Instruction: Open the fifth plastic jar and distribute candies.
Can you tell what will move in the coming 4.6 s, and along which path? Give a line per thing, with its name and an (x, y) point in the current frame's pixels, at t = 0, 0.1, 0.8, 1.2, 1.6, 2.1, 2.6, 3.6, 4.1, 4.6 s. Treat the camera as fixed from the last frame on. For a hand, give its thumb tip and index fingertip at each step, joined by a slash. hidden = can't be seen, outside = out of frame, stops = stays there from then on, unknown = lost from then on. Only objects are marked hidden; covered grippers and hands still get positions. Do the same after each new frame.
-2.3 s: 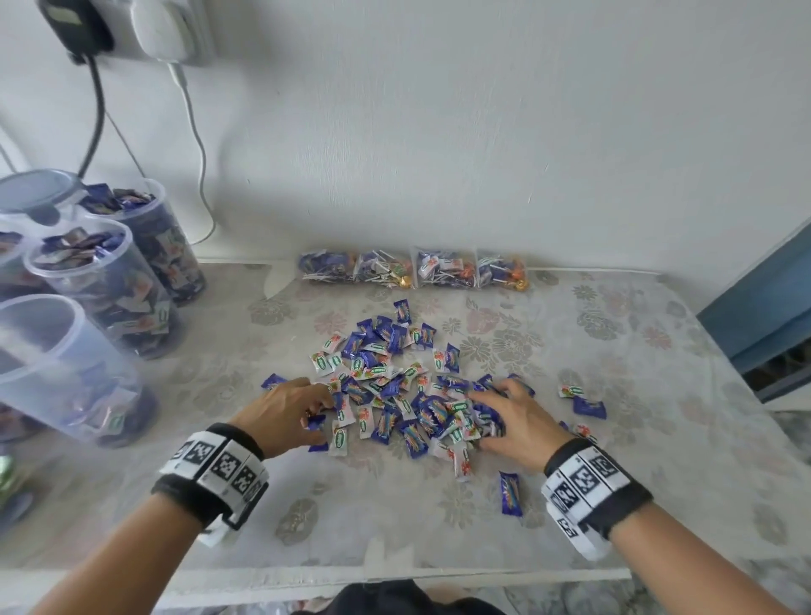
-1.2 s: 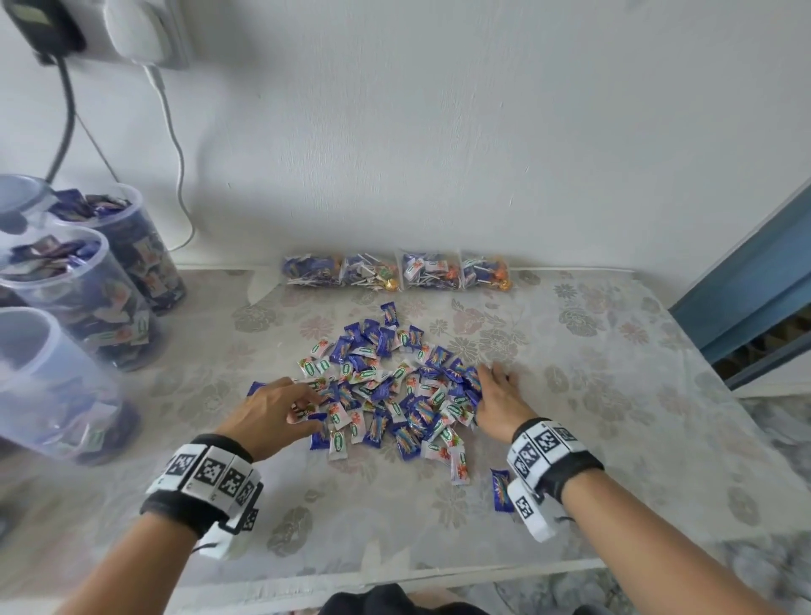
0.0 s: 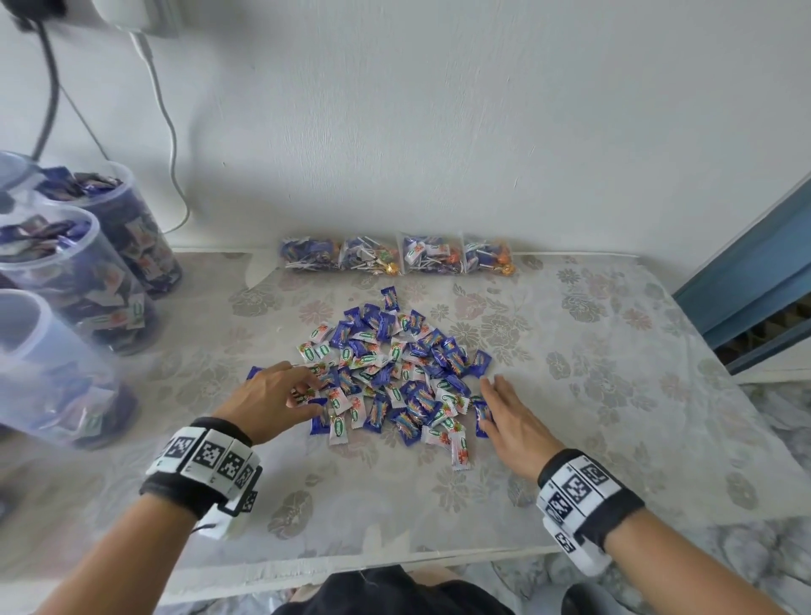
handful of wrapped candies: hidden hidden hidden hidden hidden (355, 368) (302, 329) outside hidden hidden
handful of wrapped candies: hidden hidden hidden hidden hidden (412, 351) (407, 320) (169, 282) (120, 277) outside
left hand: (324, 403)/(320, 387) (325, 403)/(321, 388) (346, 412)/(319, 346) (379, 414)/(376, 338) (379, 401)/(383, 360) (361, 376)/(368, 363) (312, 336)/(317, 329) outside (2, 347)/outside (34, 384)/outside
right hand: (482, 417)/(483, 372) (468, 408)/(468, 366) (412, 401)/(416, 327) (403, 398)/(394, 332) (411, 379)/(395, 349) (422, 357)/(407, 348) (398, 327)/(390, 319) (141, 293)/(128, 280) (84, 284)/(64, 277) outside

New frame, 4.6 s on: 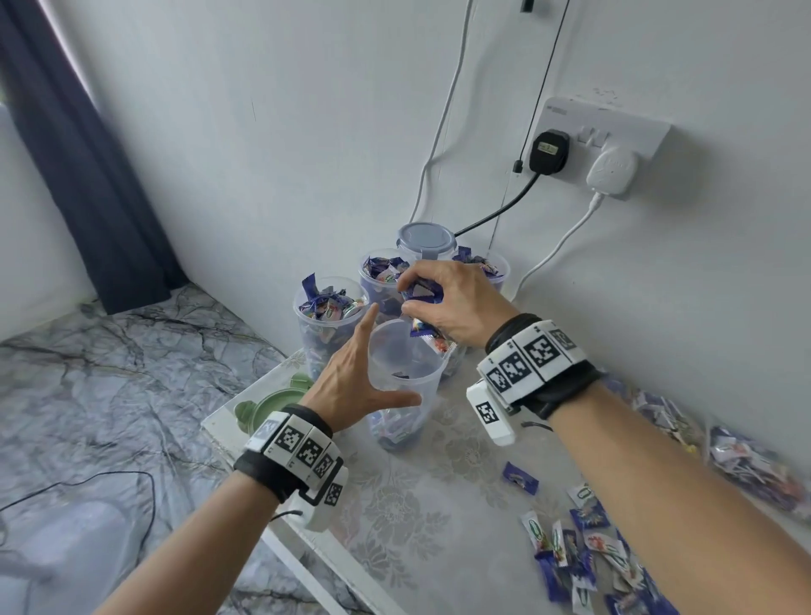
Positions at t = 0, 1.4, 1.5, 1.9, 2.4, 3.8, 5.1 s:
pile of wrapped candies: (589, 558) (589, 558) (589, 558) (589, 558) (589, 558) (634, 576) (636, 576)
left hand: (422, 402)/(376, 302) (416, 401)/(395, 310) (424, 397)/(416, 317) (534, 454)/(531, 433) (552, 510)/(546, 473) (556, 584)/(576, 517) (596, 580)/(658, 534)
right hand: (406, 305)/(401, 292) (453, 325)/(441, 325) (477, 340)/(466, 339) (616, 445)/(605, 434) (642, 473)/(651, 450) outside outside/(660, 527)

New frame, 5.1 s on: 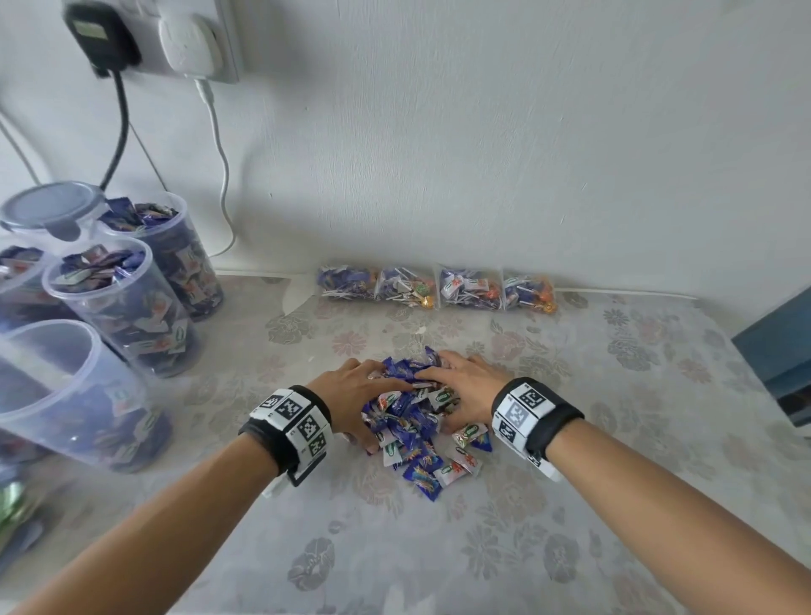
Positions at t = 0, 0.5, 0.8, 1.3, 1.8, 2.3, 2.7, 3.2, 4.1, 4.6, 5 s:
handful of wrapped candies: hidden hidden hidden (382, 395) (313, 350) (80, 336) (16, 350) hidden hidden hidden hidden
handful of wrapped candies: hidden hidden hidden (454, 391) (427, 344) (305, 321) (225, 319) (204, 310) (7, 327) (27, 392) hidden
left hand: (379, 449)/(413, 382) (389, 429)/(410, 377) (393, 416)/(407, 388) (392, 406)/(399, 390) (324, 361)/(325, 342) (104, 348)/(100, 328) (28, 361)/(31, 345) (67, 370)/(67, 318) (46, 419)/outside (51, 418)/outside (64, 413)/outside
right hand: (443, 431)/(416, 375) (451, 403)/(430, 380) (456, 396)/(444, 387) (451, 398)/(446, 388) (420, 355)/(413, 353) (300, 335)/(293, 335) (221, 336)/(211, 331) (201, 326)/(188, 325) (2, 345)/outside outside (65, 315)/(60, 318)

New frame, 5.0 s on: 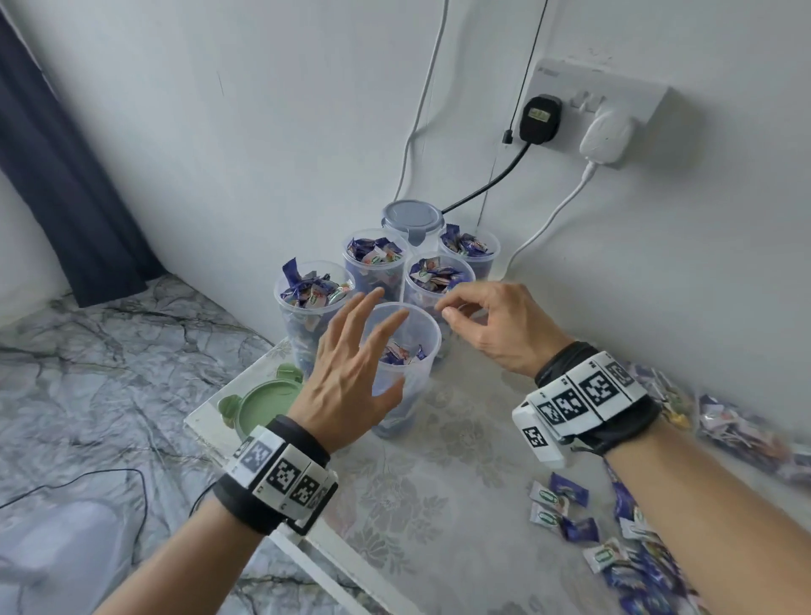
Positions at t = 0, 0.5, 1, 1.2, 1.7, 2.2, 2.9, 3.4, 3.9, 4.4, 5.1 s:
handful of wrapped candies: hidden hidden hidden hidden hidden hidden hidden hidden (627, 543) (620, 520) (595, 418)
handful of wrapped candies: hidden hidden hidden hidden hidden hidden hidden hidden (678, 547) (698, 548) (706, 476)
left hand: (403, 379)/(402, 310) (543, 479)/(549, 450) (570, 517)/(582, 480) (579, 527)/(592, 492) (619, 595)/(612, 500) (602, 567)/(607, 496) outside/(652, 508) (656, 586)/(658, 520) (633, 559)/(645, 531) (628, 534)/(630, 515) (613, 443)/(612, 422)
right hand: (446, 312)/(439, 312) (615, 427)/(600, 415) (660, 505)/(622, 471) (666, 532)/(628, 495) (738, 566)/(719, 529) outside/(703, 549) (680, 593)/(658, 512) (696, 568)/(660, 515) (699, 562)/(655, 508) (709, 555)/(686, 533) (685, 478)/(679, 474)

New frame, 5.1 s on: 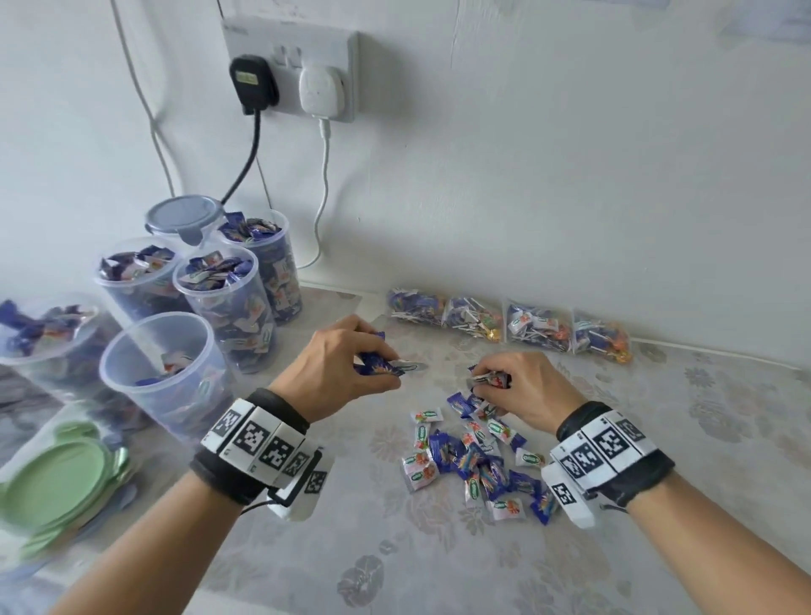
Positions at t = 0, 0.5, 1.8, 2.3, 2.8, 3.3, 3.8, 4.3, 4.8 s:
handful of wrapped candies: (381, 364) (195, 319) hidden hidden hidden hidden hidden hidden hidden
handful of wrapped candies: (489, 379) (334, 312) (145, 348) (145, 368) (160, 367) hidden hidden hidden hidden
left hand: (399, 382)/(397, 362) (219, 332)/(212, 309) (189, 398)/(110, 314) (190, 397)/(108, 313) (189, 394)/(120, 308) (281, 378)/(262, 313) (440, 461)/(439, 402) (467, 515)/(478, 431) (459, 477)/(478, 439)
right hand: (477, 387)/(473, 385) (328, 314)/(321, 311) (138, 352)/(128, 346) (155, 351)/(141, 365) (167, 324)/(145, 341) (357, 340)/(339, 342) (505, 408)/(467, 387) (507, 504)/(492, 436) (508, 505)/(495, 440)

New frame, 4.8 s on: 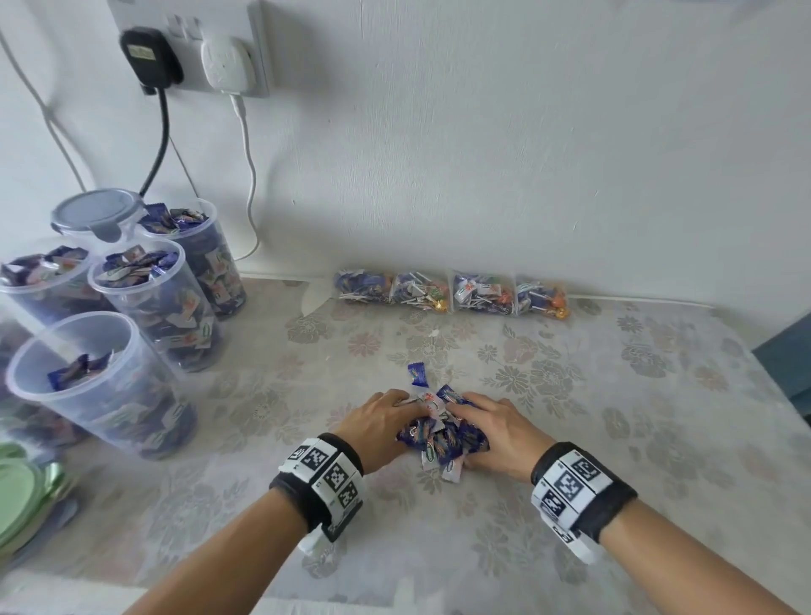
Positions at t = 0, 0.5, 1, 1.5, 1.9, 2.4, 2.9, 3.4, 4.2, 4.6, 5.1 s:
pile of wrapped candies: (440, 429) (431, 421) (427, 419) (425, 421) (422, 423) stops
handful of wrapped candies: hidden hidden hidden hidden hidden (405, 412) (400, 404) (363, 353) (74, 338) (75, 362) (75, 362)
handful of wrapped candies: hidden hidden hidden hidden hidden (441, 410) (445, 401) (425, 363) (181, 299) (156, 294) (66, 311)
left hand: (414, 442)/(430, 404) (420, 443)/(442, 405) (405, 428)/(426, 399) (405, 441)/(421, 405) (394, 448)/(424, 403) (411, 420)/(419, 395) (399, 408)/(412, 389) (358, 370)/(379, 349) (87, 355)/(92, 320) (91, 359)/(95, 325) (90, 404)/outside
right hand: (461, 460)/(447, 403) (442, 442)/(424, 390) (443, 431)/(432, 386) (443, 431)/(435, 397) (443, 473)/(421, 396) (436, 415)/(430, 397) (443, 406)/(432, 398) (419, 369)/(411, 358) (159, 316)/(146, 298) (136, 313)/(112, 291) (52, 340)/(30, 326)

